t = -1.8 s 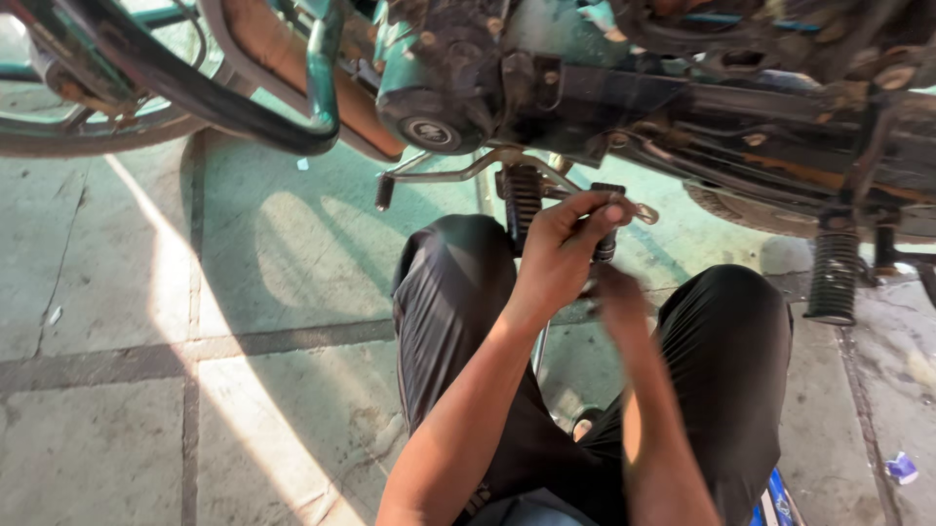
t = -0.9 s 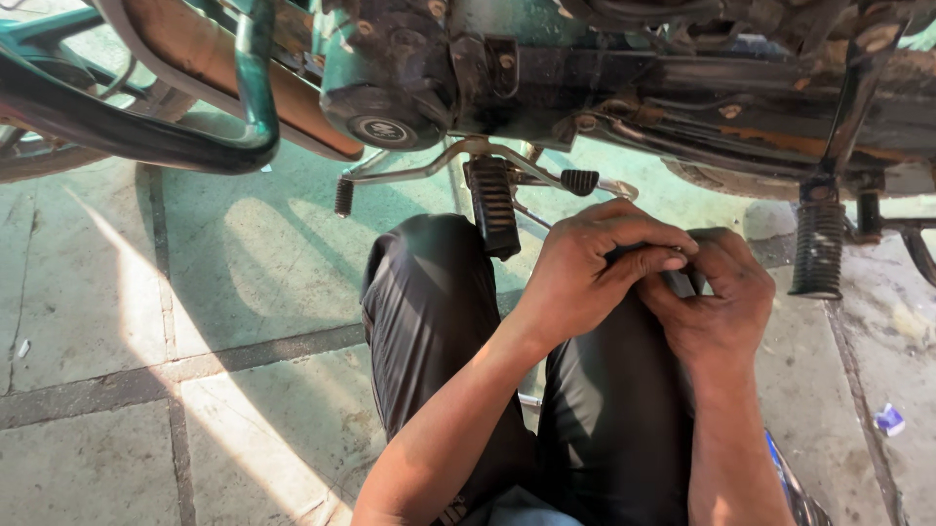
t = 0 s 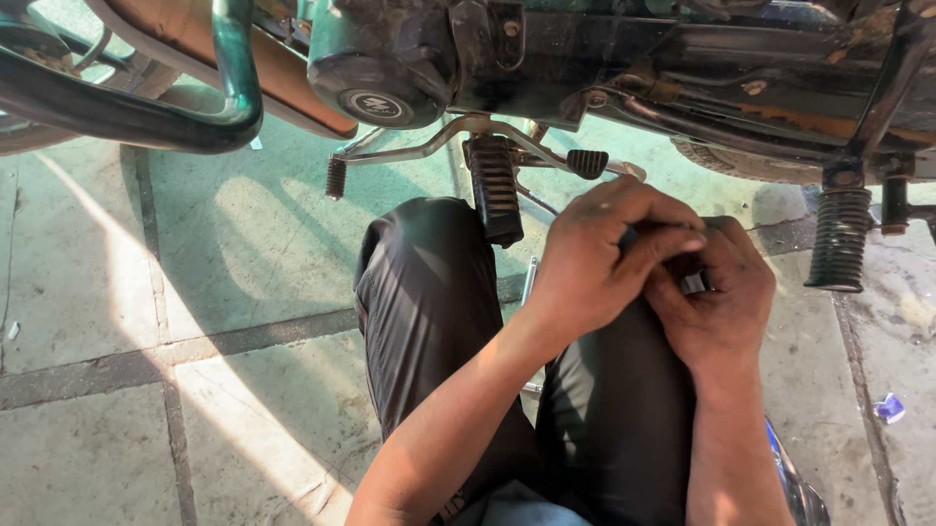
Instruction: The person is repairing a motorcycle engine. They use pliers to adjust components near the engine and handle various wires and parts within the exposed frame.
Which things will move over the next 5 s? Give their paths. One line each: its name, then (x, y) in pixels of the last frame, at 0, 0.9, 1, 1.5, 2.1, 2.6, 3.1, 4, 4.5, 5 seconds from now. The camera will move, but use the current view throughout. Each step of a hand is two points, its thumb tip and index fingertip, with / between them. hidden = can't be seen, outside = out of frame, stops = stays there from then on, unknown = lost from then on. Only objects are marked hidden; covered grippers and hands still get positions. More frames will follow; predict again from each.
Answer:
blue-handled pliers: hidden hidden hidden hidden (772, 216) outside (697, 22) (798, 23) (795, 186) (587, 311)
left hand: (691, 239)/(684, 223) (613, 196)/(589, 193) (613, 215)/(598, 210) (581, 272)/(584, 277) (671, 198)/(683, 192) (612, 116)/(597, 33) (598, 129)/(590, 45) (674, 125)/(689, 34) (696, 246)/(723, 179) outside
right hand: (651, 265)/(667, 237) (668, 402)/(665, 392) (670, 405)/(666, 393) (725, 421)/(721, 400) (739, 343)/(736, 273) (732, 164)/(722, 128) (847, 69)/(862, 31) outside (680, 277)/(685, 195) (573, 311)/(557, 310)

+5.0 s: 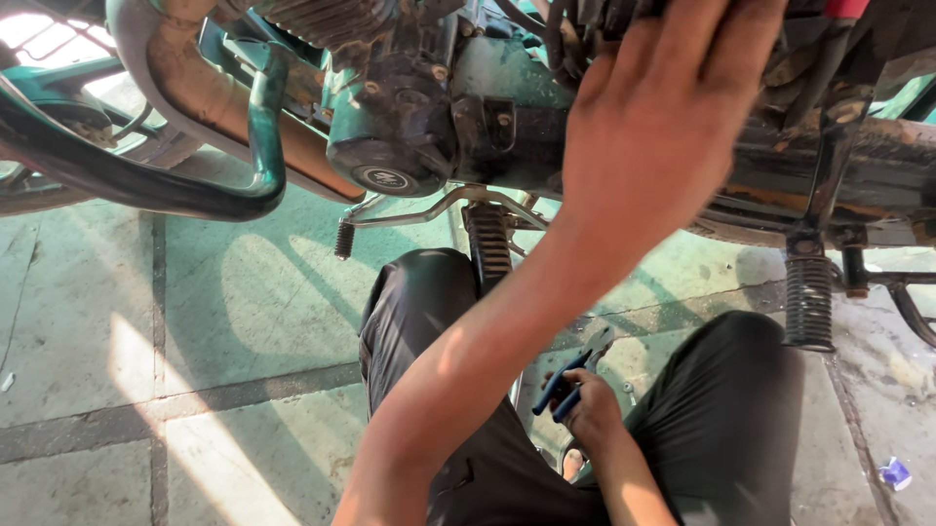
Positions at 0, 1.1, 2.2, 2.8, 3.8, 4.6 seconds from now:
blue-handled pliers: (582, 368) (560, 370) (553, 352) (554, 352) (560, 366) (560, 366)
left hand: (762, 87)/outside outside outside outside (737, 21)/outside (729, 27)/outside
right hand: (569, 368)/(553, 367) (551, 362)/(549, 366) (540, 362)/(540, 362) (542, 361)/(544, 358) (727, 226)/(733, 214) outside

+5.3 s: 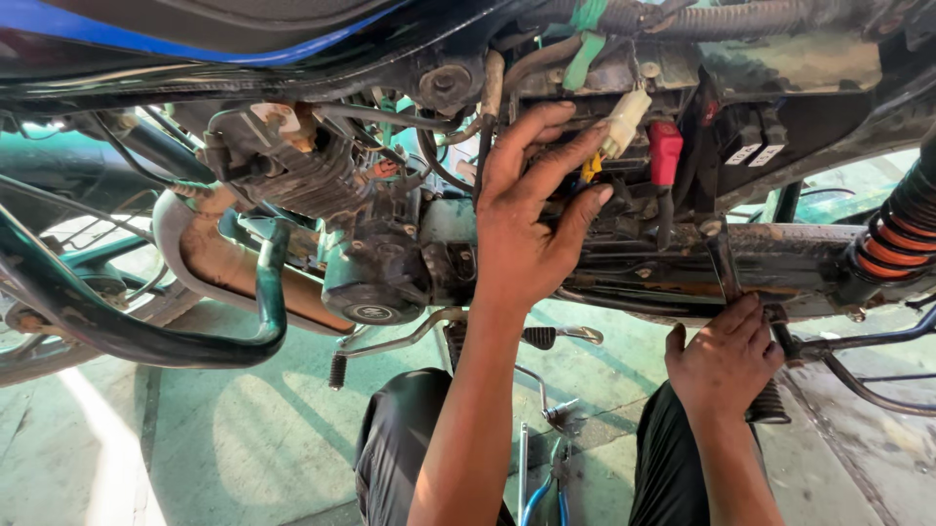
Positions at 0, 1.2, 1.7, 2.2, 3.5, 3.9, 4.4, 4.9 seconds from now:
left hand: (608, 188)/(597, 139) (486, 235)/(493, 237) (501, 253)/(507, 242) (414, 226)/(402, 212) (390, 165)/(378, 151) (262, 97)/(296, 161) (233, 97)/(295, 150) (266, 128)/(298, 150)
right hand: (682, 326)/(760, 296) (677, 323)/(758, 300) (686, 324)/(759, 302) (690, 324)/(761, 300) (696, 322)/(764, 302) stops

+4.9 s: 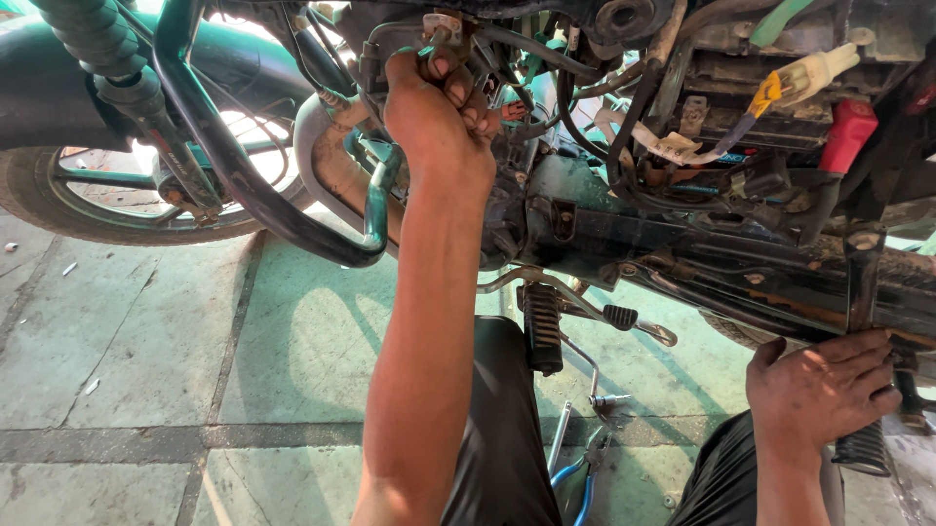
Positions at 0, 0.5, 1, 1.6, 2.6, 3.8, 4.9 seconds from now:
left hand: (413, 50)/(438, 76) (429, 33)/(441, 84) (435, 39)/(432, 86) (433, 56)/(409, 21) (435, 67)/(431, 54) unknown
right hand: (793, 353)/(886, 350) (790, 352)/(882, 349) (787, 350)/(881, 350) (794, 353)/(880, 348) (800, 353)/(888, 349) (502, 303)/(504, 289) (500, 310)/(505, 294)

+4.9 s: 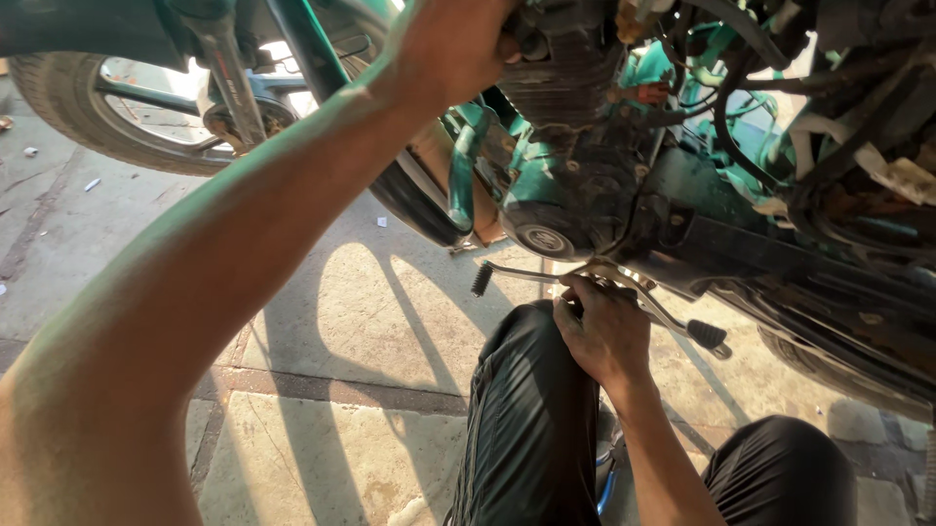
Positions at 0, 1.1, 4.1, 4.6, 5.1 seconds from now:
left hand: (519, 53)/(519, 14) (527, 59)/(511, 35) unknown
right hand: (559, 300)/(565, 284) (642, 169)/(637, 154) (655, 165)/(672, 102) (762, 313)/(836, 267) (781, 286)/(796, 272)

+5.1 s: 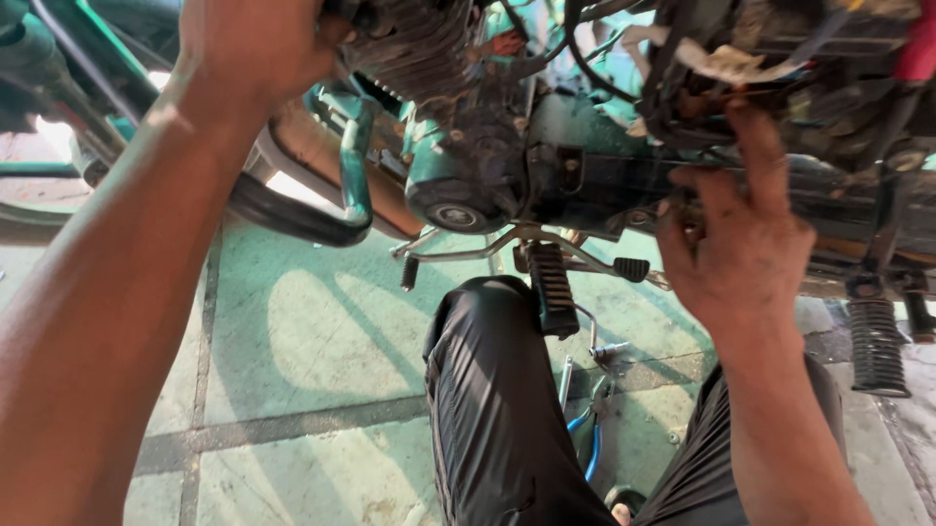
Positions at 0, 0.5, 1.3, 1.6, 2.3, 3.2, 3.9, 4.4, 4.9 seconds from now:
left hand: (344, 41)/(328, 3) (327, 39)/(302, 12) (299, 34)/outside (330, 62)/(285, 41) (652, 126)/(618, 107) (753, 118)/(763, 63) (788, 69)/(778, 9) (768, 82)/(778, 7) (784, 94)/(773, 22)
right hand: (682, 204)/(691, 187) (658, 289)/(673, 305) (883, 157)/(898, 159) (926, 147)/(916, 129) (871, 129)/(897, 121) (757, 139)/(814, 6) (812, 135)/(822, 53) outside outside

